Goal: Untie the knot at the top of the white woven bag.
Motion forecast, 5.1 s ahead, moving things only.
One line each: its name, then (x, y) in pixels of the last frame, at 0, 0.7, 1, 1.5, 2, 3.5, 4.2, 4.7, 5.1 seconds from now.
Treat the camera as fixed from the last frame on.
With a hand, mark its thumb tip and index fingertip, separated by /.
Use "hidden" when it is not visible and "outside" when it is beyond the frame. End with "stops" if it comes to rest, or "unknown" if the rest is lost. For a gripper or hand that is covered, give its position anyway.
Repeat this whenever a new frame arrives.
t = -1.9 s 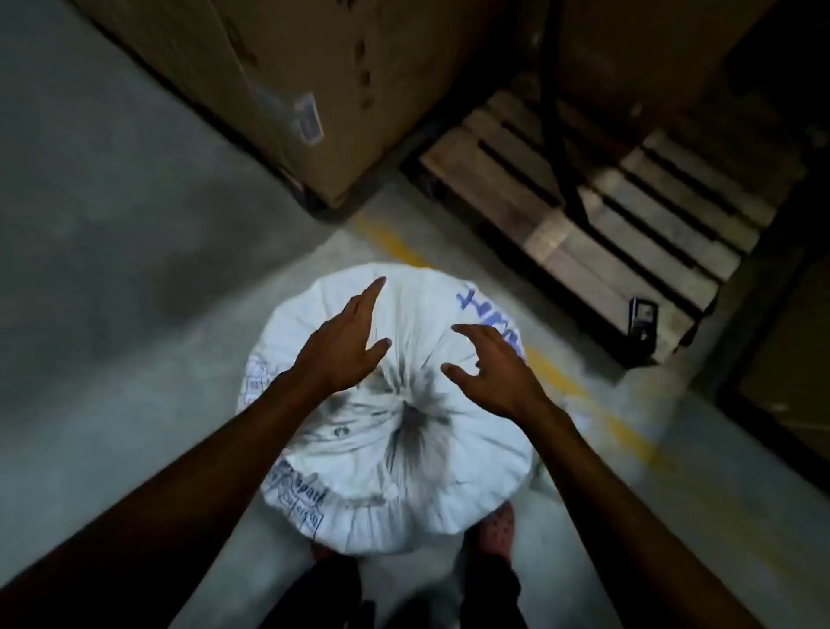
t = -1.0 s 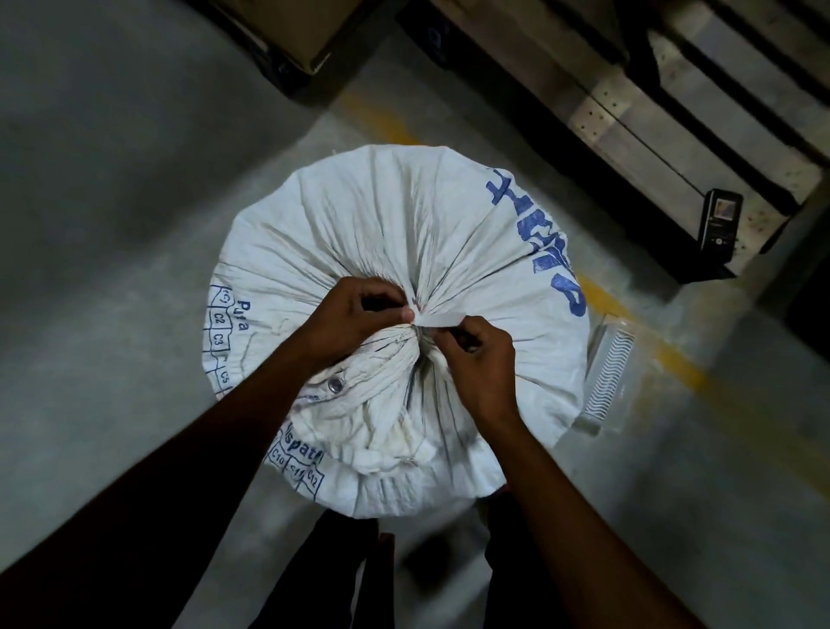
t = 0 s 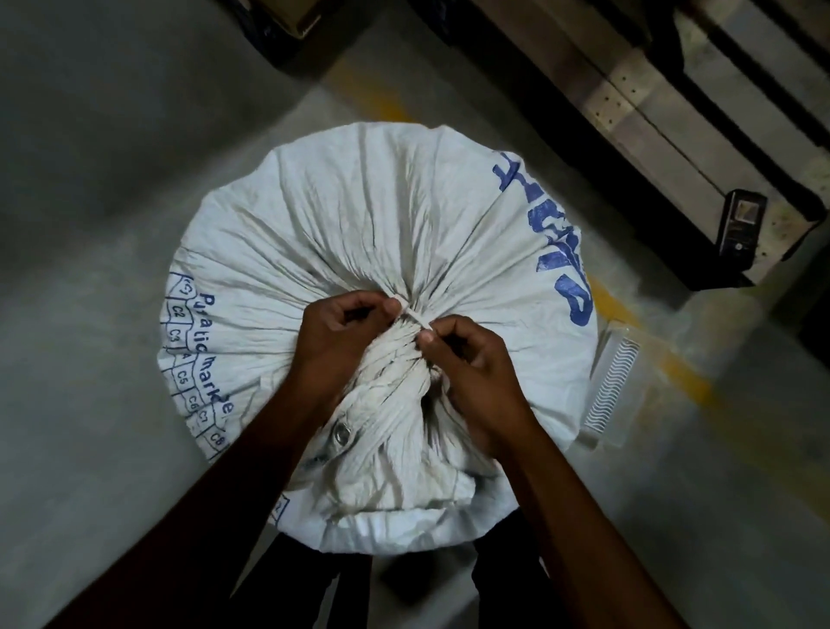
thin white rope tie: (415, 318) (448, 328) (496, 306) (570, 344) (429, 343) (474, 331) (535, 256) outside (815, 366)
left hand: (394, 305)/(396, 308) (391, 317)/(399, 333) (406, 315)/(410, 322) (382, 318)/(387, 319) (348, 285)/(350, 263) (446, 327)/(442, 306) (433, 287)/(436, 290) (757, 333)/(788, 328) (731, 384)/(732, 386)
right hand: (423, 336)/(422, 349) (520, 377)/(504, 381) (540, 334)/(527, 322) (549, 345)/(580, 292) (487, 375)/(488, 371) (504, 310)/(505, 309) (576, 299)/(563, 278) outside (789, 411)/(806, 392)

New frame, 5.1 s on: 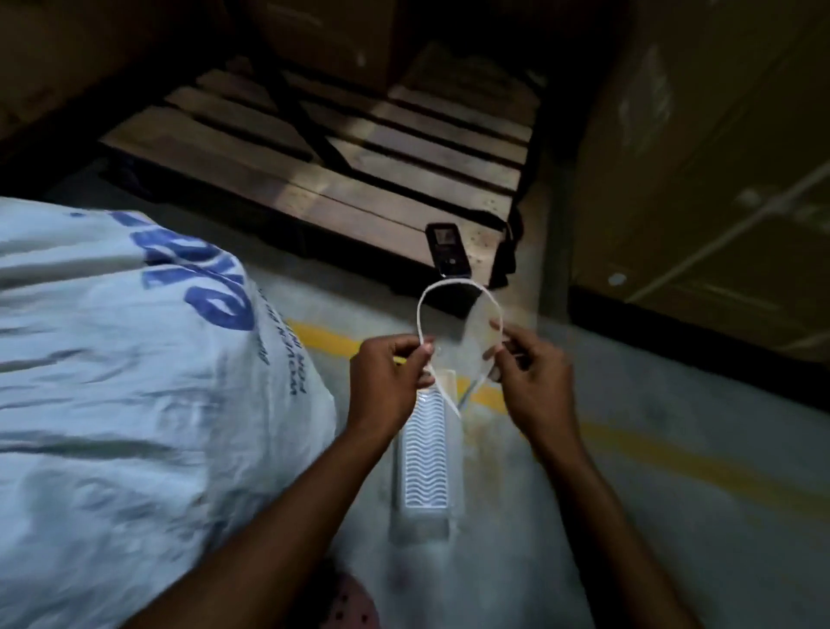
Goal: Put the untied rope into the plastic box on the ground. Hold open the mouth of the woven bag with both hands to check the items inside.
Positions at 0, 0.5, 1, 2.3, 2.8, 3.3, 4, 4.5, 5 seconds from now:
white woven bag: (136, 415) (136, 415) (136, 415) (136, 415) outside outside hidden outside outside
thin white rope tie: (458, 281) (443, 412) (434, 463) (416, 476) (416, 476) (416, 476) (416, 476) (416, 476) hidden
left hand: (426, 346)/(432, 349) (426, 432)/(420, 440) (419, 448)/(410, 445) outside outside unknown
right hand: (499, 348)/(493, 319) (461, 429)/(459, 405) (455, 432)/(456, 432) outside outside unknown

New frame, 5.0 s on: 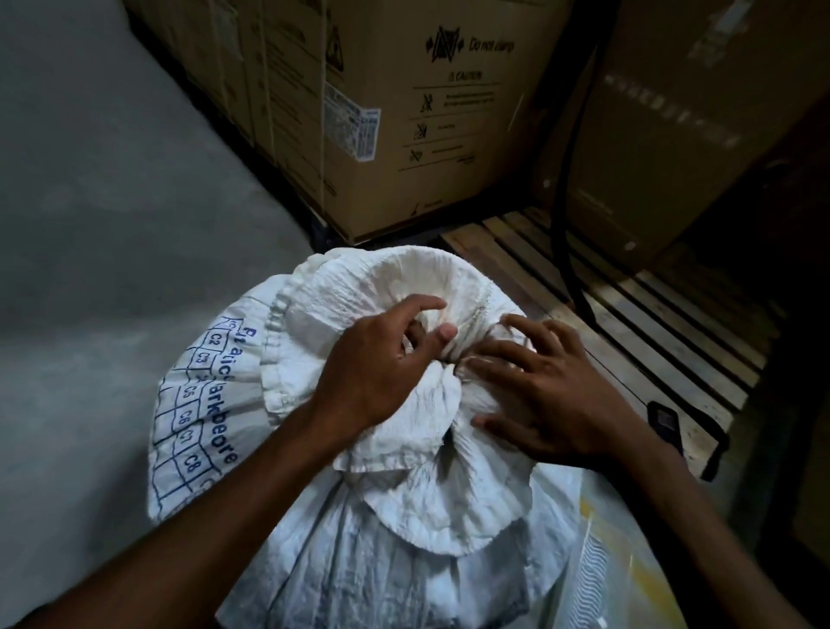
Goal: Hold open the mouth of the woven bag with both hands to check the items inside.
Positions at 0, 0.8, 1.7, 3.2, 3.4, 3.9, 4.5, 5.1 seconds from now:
white woven bag: (376, 441) (382, 425) (365, 444) (371, 454) (365, 455) (372, 456) (368, 455) (349, 449)
left hand: (451, 322)/(445, 299) (372, 343)/(382, 295) (447, 426)/(439, 369) (394, 387)/(388, 299) (396, 382)/(381, 288) (386, 409)/(394, 319) (369, 405)/(379, 410) (314, 357)/(340, 339)
right hand: (477, 417)/(471, 366) (530, 388)/(516, 372) (532, 359)/(448, 354) (471, 465)/(499, 410) (434, 475)/(437, 398) (450, 474)/(435, 440) (462, 366)/(454, 377) (420, 392)/(406, 337)

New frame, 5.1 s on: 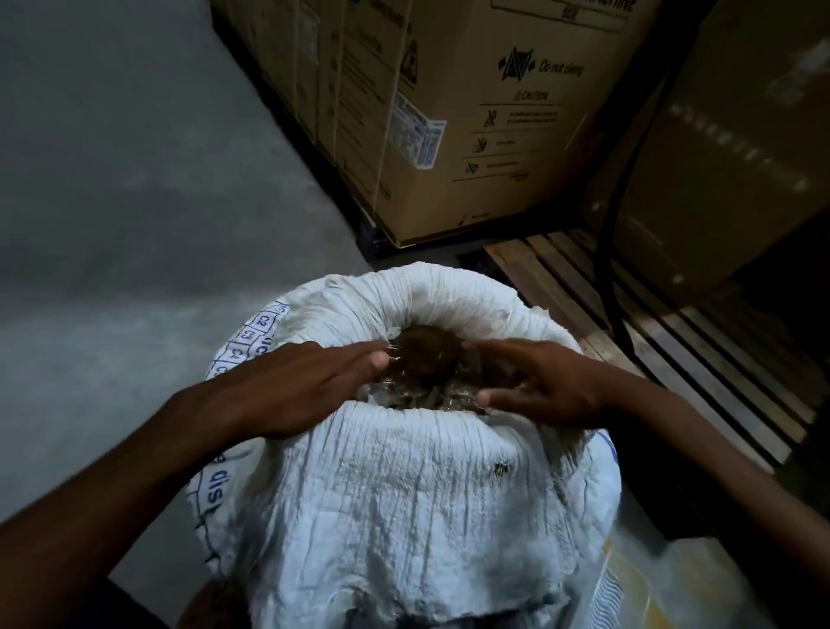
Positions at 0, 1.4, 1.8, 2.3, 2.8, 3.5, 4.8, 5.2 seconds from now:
white woven bag: (405, 441) (461, 353) (474, 334) (465, 336) (496, 325) (458, 349) (482, 325) (482, 341)
left hand: (388, 351)/(405, 337) (396, 435)/(358, 298) (416, 448)/(376, 306) (420, 355)/(362, 304) (452, 327)/(436, 304) (360, 351)/(353, 303) (393, 378)/(335, 291) (440, 342)/(431, 311)
right hand: (478, 397)/(463, 343) (597, 466)/(541, 463) (629, 480)/(544, 444) (628, 482)/(562, 467) (634, 496)/(600, 481) (562, 379)/(482, 320) (593, 342)/(557, 271) (573, 336)/(542, 280)

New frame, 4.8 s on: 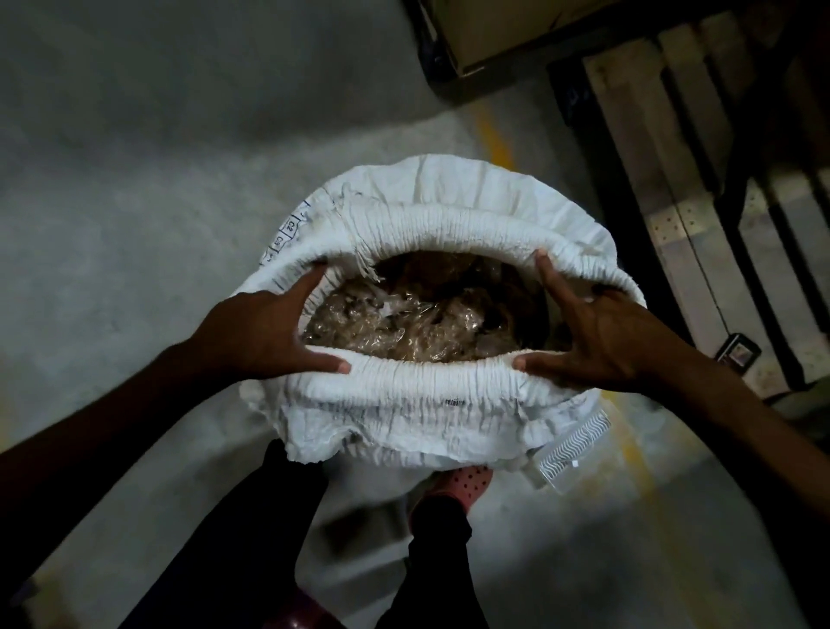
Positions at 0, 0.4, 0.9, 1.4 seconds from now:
left hand: (354, 361)/(326, 259) (407, 317)/(418, 266) (369, 290)/(364, 172) (356, 308)/(373, 190)
right hand: (520, 355)/(543, 246) (509, 343)/(527, 252) (512, 417)/(480, 364) (496, 352)/(487, 307)

